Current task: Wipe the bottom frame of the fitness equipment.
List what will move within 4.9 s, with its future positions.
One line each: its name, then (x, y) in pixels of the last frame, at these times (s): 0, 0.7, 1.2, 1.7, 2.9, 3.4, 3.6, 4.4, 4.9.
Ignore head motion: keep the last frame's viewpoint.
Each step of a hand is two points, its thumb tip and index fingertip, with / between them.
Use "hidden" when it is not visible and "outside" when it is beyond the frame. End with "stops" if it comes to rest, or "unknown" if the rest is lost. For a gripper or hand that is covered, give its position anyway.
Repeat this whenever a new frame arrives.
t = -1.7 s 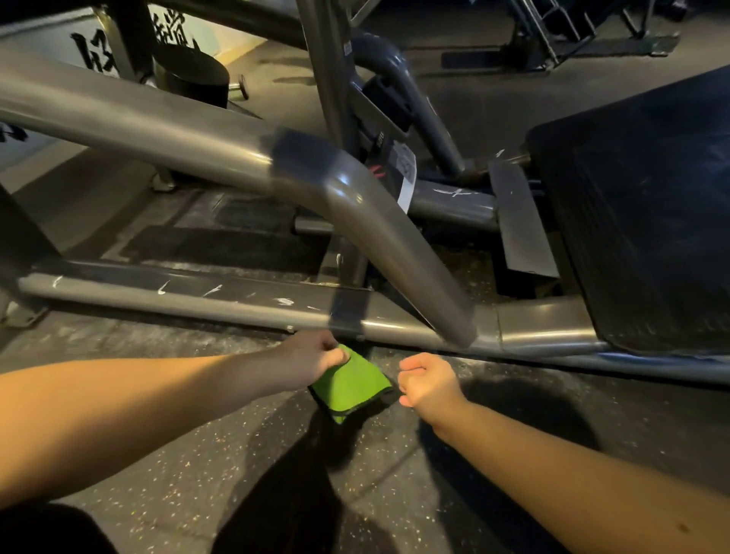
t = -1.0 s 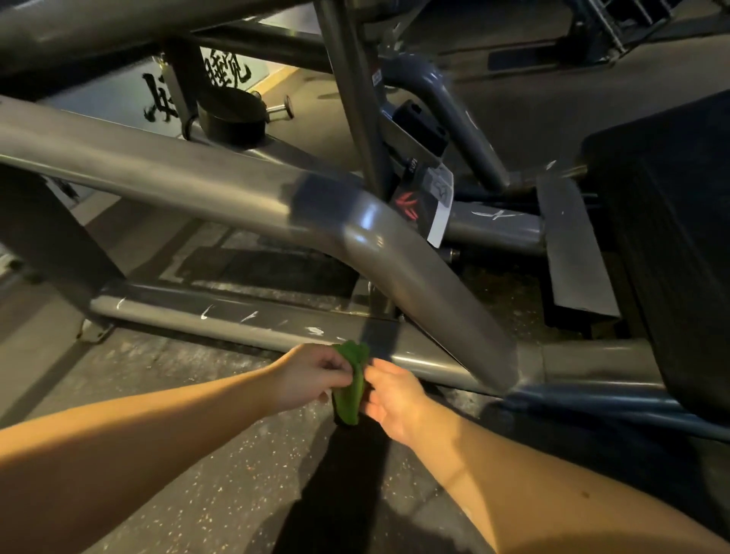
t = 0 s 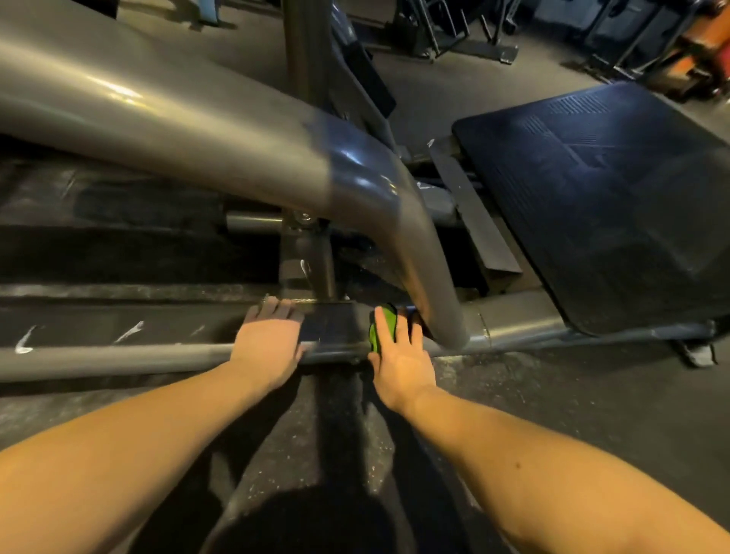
green cleaning cloth: (383, 329) (353, 346) (343, 337) (316, 335) (303, 353) (306, 338) (315, 335) (296, 286) (285, 276)
left hand: (307, 343)/(303, 312) (267, 345)/(259, 323) (264, 345)/(259, 321) (262, 346)/(254, 320) (235, 345)/(212, 312) stops
right hand: (378, 350)/(388, 307) (366, 355)/(348, 316) (358, 348)/(342, 311) (333, 342)/(317, 308) (310, 353)/(297, 343) (310, 336)/(304, 322) (320, 333)/(312, 315) (302, 283)/(297, 273) (297, 271)/(289, 260)

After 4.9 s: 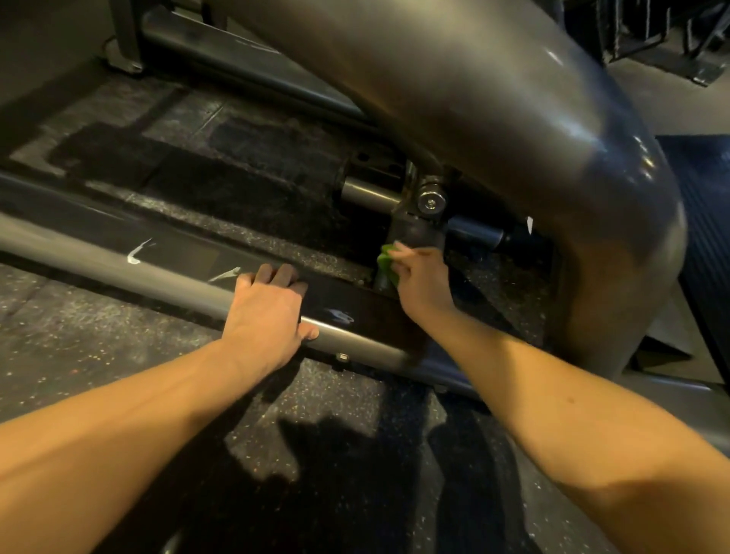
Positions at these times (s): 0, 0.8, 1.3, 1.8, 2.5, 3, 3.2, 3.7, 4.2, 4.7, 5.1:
green cleaning cloth: (388, 264) (372, 277) (362, 276) (362, 322) (418, 378) (265, 332) (138, 319) outside (227, 368) (376, 307) (374, 340)
left hand: (321, 321)/(308, 278) (323, 321)/(307, 281) (323, 321)/(310, 279) (315, 316)/(310, 277) (297, 321)/(296, 288) (246, 311)/(236, 326) (92, 308)/(65, 320) outside (185, 346)/(173, 334) (265, 307)/(259, 305) (256, 308)/(253, 272)
right hand: (403, 263)/(398, 248) (384, 275)/(379, 263) (376, 282)/(362, 272) (371, 345)/(360, 324) (426, 351)/(421, 343) (283, 305)/(262, 293) (158, 283)/(139, 289) (32, 390)/(63, 324) (249, 363)/(232, 364) (375, 316)/(384, 303) (359, 352)/(377, 330)

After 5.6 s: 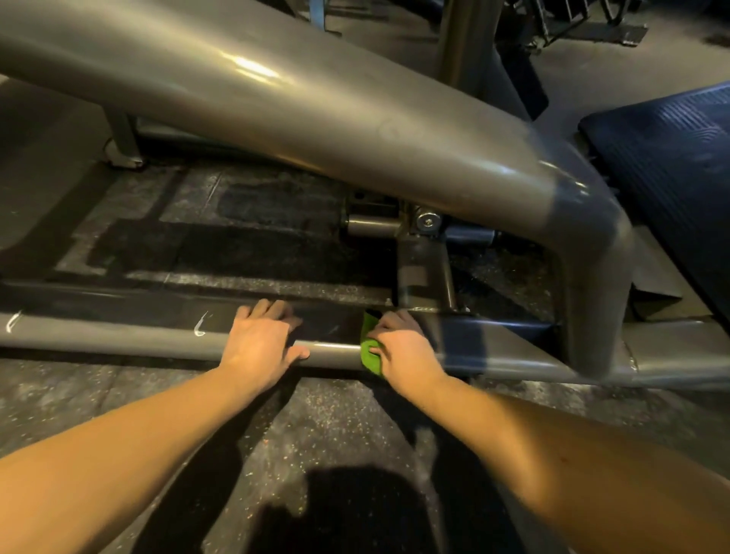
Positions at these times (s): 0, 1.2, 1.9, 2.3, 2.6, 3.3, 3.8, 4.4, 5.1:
green cleaning cloth: (371, 344) (345, 325) (320, 318) (313, 347) (284, 343) (272, 342) (241, 317) (264, 308) (233, 307)
left hand: (311, 343)/(305, 311) (294, 348)/(295, 314) (280, 339)/(271, 301) (232, 348)/(218, 310) (223, 344)/(184, 307) (212, 339)/(180, 306) (214, 341)/(180, 308) (213, 342)/(179, 312) (214, 339)/(180, 306)
right hand: (372, 350)/(373, 340) (348, 328)/(344, 307) (328, 314)/(328, 299) (337, 389)/(318, 347) (299, 367)/(286, 338) (288, 356)/(267, 323) (242, 322)/(247, 293) (270, 306)/(272, 295) (241, 316)/(241, 292)

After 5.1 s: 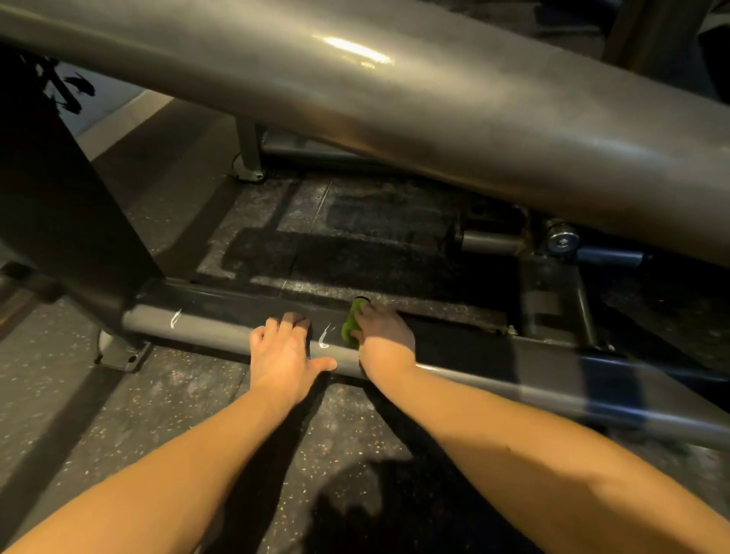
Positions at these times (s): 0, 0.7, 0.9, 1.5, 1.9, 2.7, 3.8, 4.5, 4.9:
green cleaning cloth: (352, 322) (351, 326) (332, 312) (351, 359) (329, 347) (317, 355) (342, 369) (293, 329) (322, 355)
left hand: (338, 354)/(307, 318) (299, 358)/(280, 330) (295, 352)/(278, 324) (285, 339)/(279, 316) (284, 344)/(278, 324) (278, 341)/(254, 325) (276, 340)/(254, 324) (267, 342)/(253, 326) (269, 340)/(253, 323)
right hand: (361, 332)/(360, 307) (353, 330)/(353, 306) (333, 305)/(339, 307) (351, 384)/(352, 347) (340, 361)/(335, 316) (329, 370)/(316, 331) (371, 396)/(331, 352) (300, 330)/(293, 292) (345, 378)/(315, 341)

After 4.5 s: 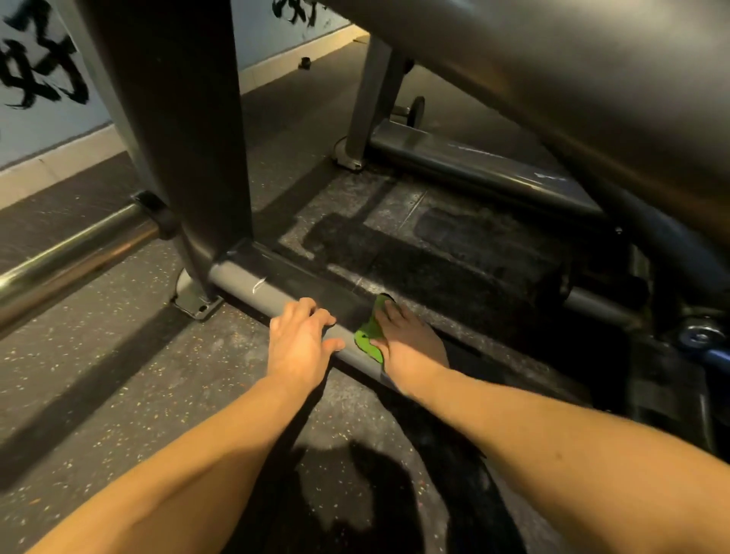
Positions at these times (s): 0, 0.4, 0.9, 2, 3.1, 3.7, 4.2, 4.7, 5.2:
green cleaning cloth: (370, 334) (393, 371) (401, 372) (316, 388) (323, 410) (330, 407) (310, 417) (313, 308) (366, 334)
left hand: (342, 339)/(331, 317) (344, 338)/(332, 315) (328, 323)/(315, 299) (316, 350)/(315, 375) (284, 384)/(303, 410) (299, 391)/(316, 391) (301, 411)/(296, 398) (312, 310)/(300, 306) (369, 345)/(359, 335)
right hand: (378, 338)/(379, 296) (411, 404)/(390, 354) (425, 402)/(396, 346) (315, 366)/(312, 382) (322, 371)/(293, 398) (343, 397)/(341, 357) (337, 403)/(337, 402) (406, 345)/(403, 316) (390, 343)/(390, 320)

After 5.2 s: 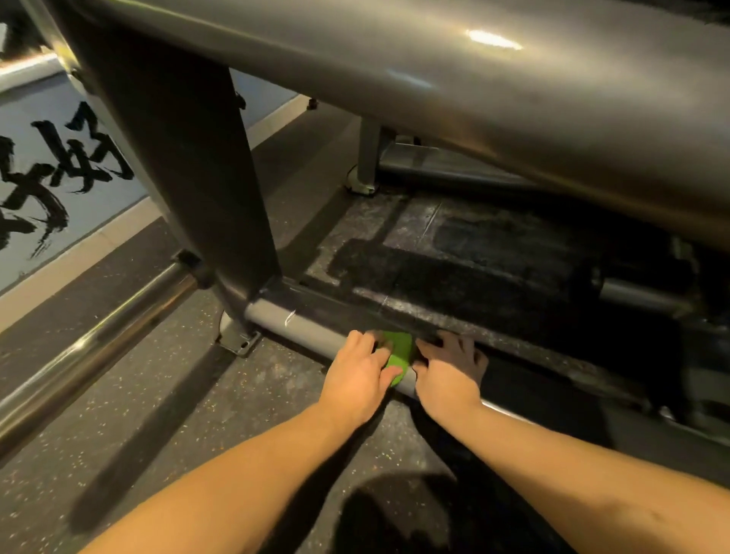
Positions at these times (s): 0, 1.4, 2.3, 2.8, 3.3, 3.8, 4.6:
green cleaning cloth: (394, 353) (326, 304) (294, 276) (298, 309) (308, 326) (292, 308) (306, 333)
left hand: (397, 363)/(387, 355) (316, 316)/(317, 301) (286, 284)/(287, 277) (292, 319)/(292, 316) (309, 327)/(299, 335) (289, 314)/(284, 322) (309, 334)/(302, 339)
right hand: (418, 359)/(415, 336) (364, 341)/(369, 315) (344, 331)/(351, 304) (345, 333)/(352, 307) (346, 331)/(351, 306) (344, 336)/(350, 314) (361, 348)/(360, 319)

